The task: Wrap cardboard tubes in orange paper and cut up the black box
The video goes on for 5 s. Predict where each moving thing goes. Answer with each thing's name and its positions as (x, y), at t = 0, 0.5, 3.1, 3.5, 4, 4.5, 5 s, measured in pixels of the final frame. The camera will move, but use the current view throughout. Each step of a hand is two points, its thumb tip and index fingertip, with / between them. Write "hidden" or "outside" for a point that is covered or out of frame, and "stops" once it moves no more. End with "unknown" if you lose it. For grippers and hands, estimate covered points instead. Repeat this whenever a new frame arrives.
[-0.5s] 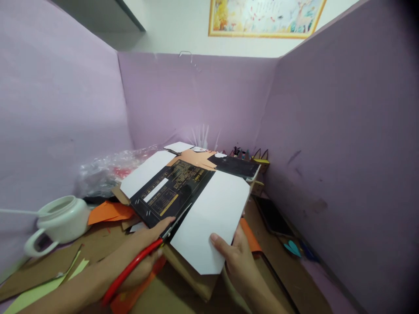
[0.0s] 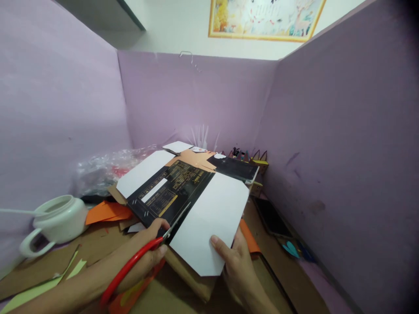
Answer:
red and yellow scissors: (162, 239) (163, 237) hidden (165, 236) (165, 234) (164, 236) (166, 228)
right hand: (214, 235)/(218, 219) (213, 234)/(217, 217) (211, 237)/(214, 218) (210, 240)/(211, 223) (209, 240)/(212, 219) (210, 241)/(213, 220) (208, 245)/(209, 226)

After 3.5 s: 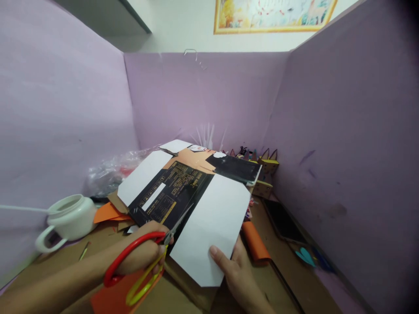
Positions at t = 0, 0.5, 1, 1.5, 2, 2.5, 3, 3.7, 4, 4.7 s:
red and yellow scissors: (167, 238) (167, 236) (166, 238) (168, 230) (167, 237) (168, 226) (169, 228) (175, 219) (178, 211) (180, 206)
left hand: (164, 254)/(170, 247) (170, 250)/(169, 246) (177, 245)/(169, 245) (181, 239)/(171, 239) (174, 243)/(165, 252) (175, 237)/(170, 238) (179, 235)/(170, 241) (186, 224)/(174, 232) (188, 219)/(178, 224) (192, 214)/(181, 218)
right hand: (213, 244)/(215, 225) (212, 244)/(216, 221) (213, 245)/(217, 222) (212, 250)/(213, 228) (218, 234)/(214, 221) (215, 230)/(216, 216) (214, 231)/(213, 223) (215, 233)/(213, 226) (213, 237)/(211, 226) (210, 241)/(212, 224)

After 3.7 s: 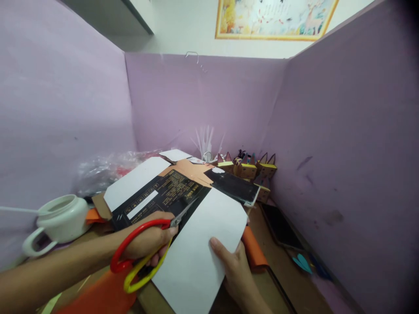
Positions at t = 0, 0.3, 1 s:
red and yellow scissors: (173, 223) (176, 216) (179, 210)
left hand: (185, 229)/(171, 238) (186, 223)/(175, 229) (191, 219)/(180, 222)
right hand: (213, 239)/(211, 231) (211, 243)/(210, 231) (209, 247)/(210, 229)

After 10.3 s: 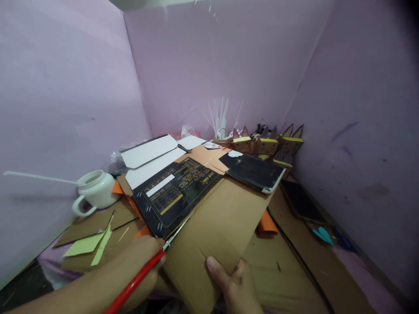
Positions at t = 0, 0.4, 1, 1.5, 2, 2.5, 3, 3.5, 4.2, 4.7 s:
red and yellow scissors: (164, 249) (166, 243) (169, 233) (170, 235) (170, 234) (170, 233) (170, 235) (175, 228) (165, 236) (178, 225)
right hand: (210, 255)/(215, 251) (210, 254)/(213, 249) (209, 256)/(213, 247) (209, 257)/(212, 245) (223, 243)/(224, 222) (223, 245)/(224, 223) (224, 246)/(222, 224) (224, 247)/(223, 225) stops

